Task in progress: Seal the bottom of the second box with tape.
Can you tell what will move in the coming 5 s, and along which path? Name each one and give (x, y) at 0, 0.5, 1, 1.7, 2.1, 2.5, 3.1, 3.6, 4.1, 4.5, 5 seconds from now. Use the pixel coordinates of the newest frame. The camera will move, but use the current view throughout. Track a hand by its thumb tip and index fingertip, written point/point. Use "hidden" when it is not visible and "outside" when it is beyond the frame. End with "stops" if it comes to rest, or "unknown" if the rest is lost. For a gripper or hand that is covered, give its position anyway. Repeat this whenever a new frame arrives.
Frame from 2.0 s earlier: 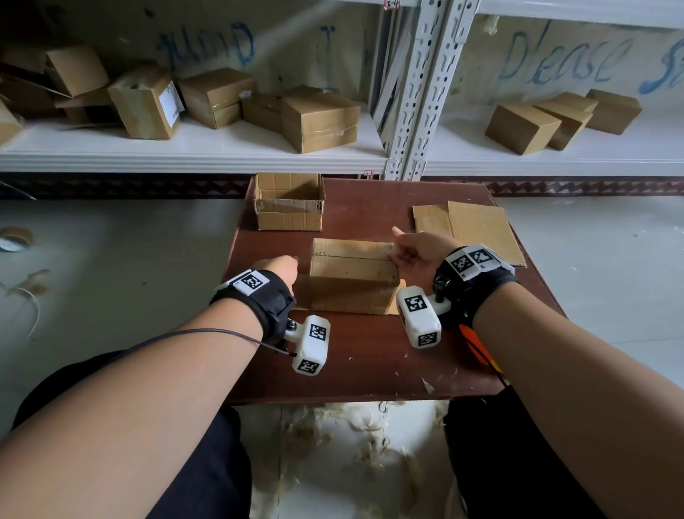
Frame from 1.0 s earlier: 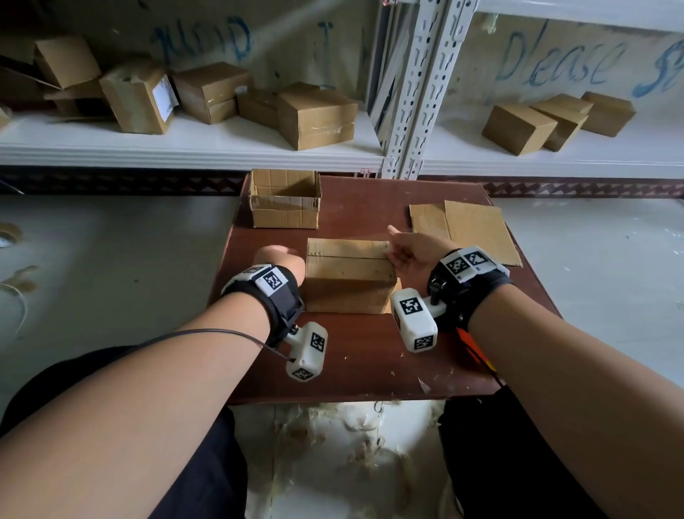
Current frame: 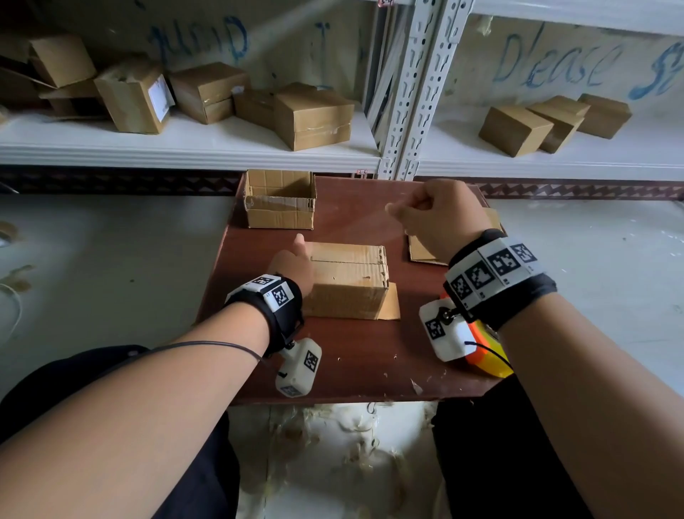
strip of clear tape: (351, 225) (341, 225) (357, 233) (358, 251) (357, 257) (354, 258) (351, 260) hidden hidden hidden hidden
right hand: (393, 202)/(406, 216) (358, 192)/(376, 214) (401, 208)/(423, 229) (405, 235)/(418, 258) (402, 247)/(416, 263) (401, 253)/(414, 269) (392, 270)/(400, 272) (394, 270)/(403, 275) (392, 268)/(401, 267) stops

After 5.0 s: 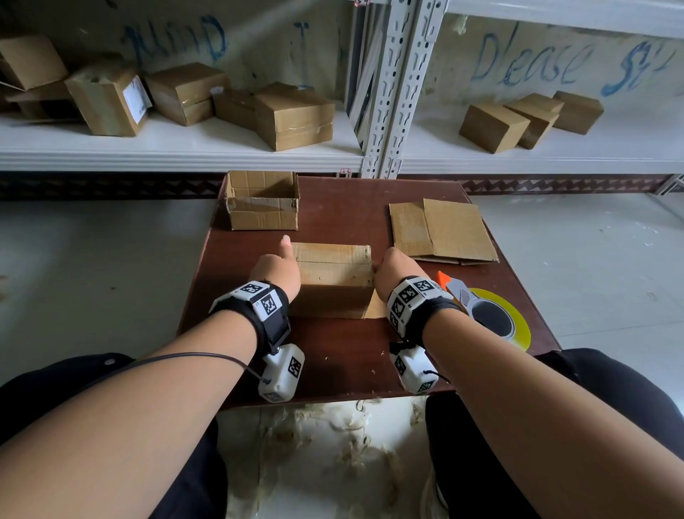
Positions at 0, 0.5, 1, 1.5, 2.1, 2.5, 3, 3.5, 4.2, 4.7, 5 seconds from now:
small cardboard box: (333, 280) (333, 280) (334, 280) (334, 281) (336, 280) (337, 279) (337, 280) (333, 275) (316, 222) (309, 196) (305, 198)
left hand: (286, 236)/(280, 272) (286, 237)/(281, 273) (286, 237)/(280, 271) (287, 236)/(281, 271) (289, 236)/(283, 270) (287, 238)/(283, 271) (287, 237)/(285, 273) (279, 234)/(280, 269) (246, 169)/(252, 197) (253, 163)/(268, 193) (262, 163)/(271, 189)
right hand: (376, 266)/(384, 268) (378, 271)/(382, 271) (380, 273)/(382, 271) (389, 278)/(394, 268) (382, 276)/(386, 269) (380, 283)/(381, 271) (377, 287)/(377, 277) (390, 266)/(390, 247) (378, 210)/(370, 206) (381, 174)/(359, 163) (370, 171)/(350, 166)

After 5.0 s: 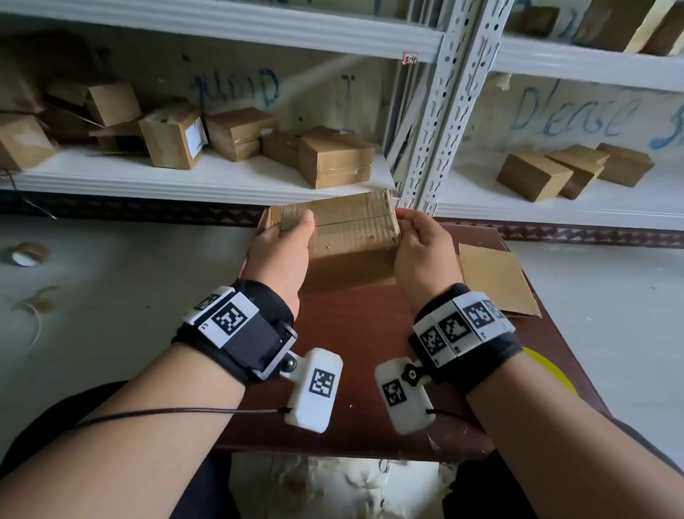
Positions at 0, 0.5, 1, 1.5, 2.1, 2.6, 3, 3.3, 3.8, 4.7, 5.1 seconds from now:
small cardboard box: (344, 241) (346, 238) (349, 236) (350, 240) (359, 262) (354, 328) (354, 331) (356, 328) (355, 328) (359, 328) (364, 328)
left hand: (308, 206)/(312, 231) (330, 215)/(312, 231) (343, 218)/(328, 202) (337, 221)/(323, 235) (344, 222)/(344, 235) (330, 296)/(310, 302) (341, 297)/(309, 308) (324, 287)/(308, 303) (345, 305)/(326, 282) (334, 313)/(337, 284) (351, 333)/(358, 290)
right hand: (412, 219)/(391, 212) (407, 206)/(393, 196) (386, 208)/(384, 247) (381, 202)/(392, 221) (390, 218)/(388, 261) (354, 280)/(395, 299) (364, 298)/(393, 311) (392, 305)/(399, 304) (357, 302)/(378, 281) (344, 338)/(350, 284) (357, 335)/(383, 284)

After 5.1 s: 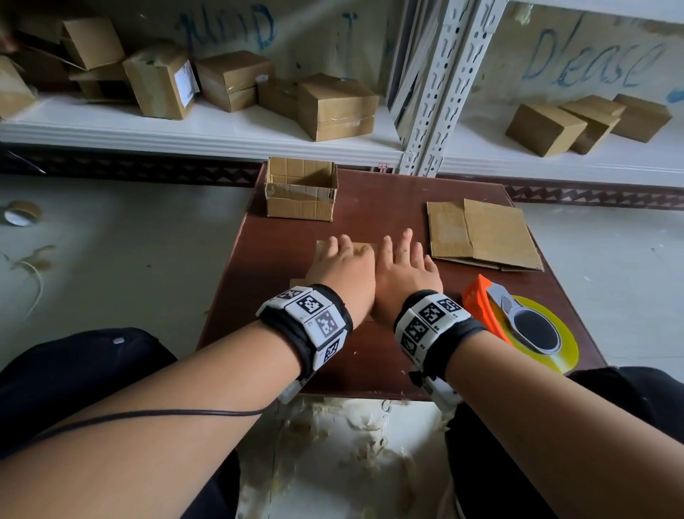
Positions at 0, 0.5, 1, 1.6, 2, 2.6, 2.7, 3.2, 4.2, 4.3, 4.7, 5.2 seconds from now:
small cardboard box: (369, 278) (357, 276) (357, 277) (356, 280) (359, 279) (361, 277) (363, 275) (359, 267) (354, 241) (353, 231) (373, 201) (360, 200)
left hand: (356, 282)/(363, 240) (323, 259)/(332, 247) (334, 234)/(316, 255) (354, 238)/(311, 248) (346, 241)/(316, 259) (355, 248)/(317, 249) (361, 248)/(320, 249) (329, 231)/(322, 241) (334, 200)/(326, 227) (334, 192)/(329, 223) (360, 172)/(350, 168) (294, 197)/(312, 177)
right hand: (362, 284)/(388, 235) (380, 251)/(384, 247) (388, 246)/(397, 259) (361, 242)/(391, 257) (365, 240)/(387, 272) (364, 242)/(387, 268) (380, 238)/(389, 264) (385, 246)/(400, 261) (356, 225)/(412, 235) (356, 209)/(384, 245) (403, 222)/(381, 241) (364, 210)/(384, 231)

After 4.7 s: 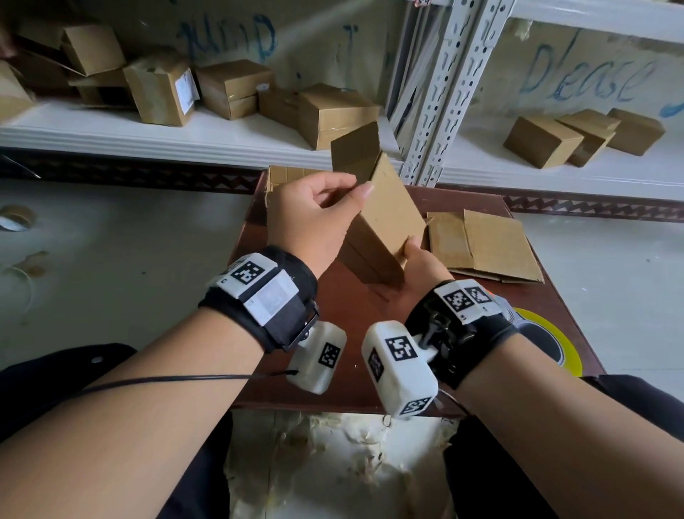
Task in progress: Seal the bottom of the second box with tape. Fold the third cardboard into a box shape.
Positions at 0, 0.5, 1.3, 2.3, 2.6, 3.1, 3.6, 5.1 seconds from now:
small cardboard box: (376, 212) (364, 211) (338, 218) (292, 227) (296, 224) (296, 224) (289, 228) (272, 219)
left hand: (365, 184)/(355, 179) (296, 207)/(315, 187) (294, 190)/(291, 201) (260, 187)/(265, 195) (262, 185)/(265, 190) (271, 184)/(272, 190) (262, 191)/(261, 201) (387, 153)/(375, 145)
right hand: (406, 233)/(383, 252) (367, 221)/(387, 242) (381, 191)/(380, 205) (322, 205)/(326, 217) (322, 209)/(330, 217) (328, 217)/(328, 220) (319, 220)/(316, 225) (443, 174)/(425, 191)

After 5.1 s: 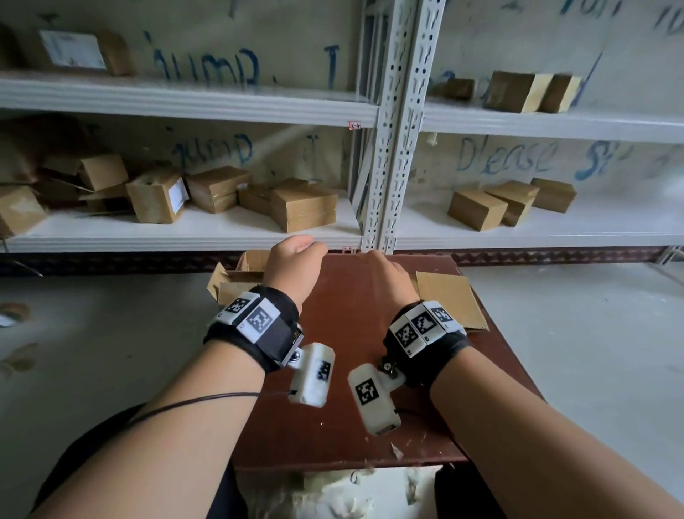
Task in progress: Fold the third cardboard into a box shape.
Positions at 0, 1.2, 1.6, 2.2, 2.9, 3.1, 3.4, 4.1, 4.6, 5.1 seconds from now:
flattened cardboard box: (449, 297) (449, 297) (449, 297) (449, 297) (449, 297) (449, 297) (449, 297) (417, 296) (387, 267) (359, 269)
left hand: (321, 243)/(316, 237) (337, 257)/(338, 259) (349, 259)/(349, 261) (357, 259)/(361, 265) (367, 279)/(368, 289) (360, 279)/(366, 297) (350, 281)/(362, 304) (368, 287)/(361, 309) (345, 257)/(351, 263) (304, 264)/(303, 267)
right hand: (366, 254)/(359, 266) (367, 264)/(366, 273) (373, 263)/(373, 272) (389, 260)/(389, 270) (426, 262)/(421, 269) (444, 263)/(439, 268) (461, 276)/(457, 291) (459, 311)/(467, 310) (436, 279)/(435, 285) (418, 277)/(416, 275)

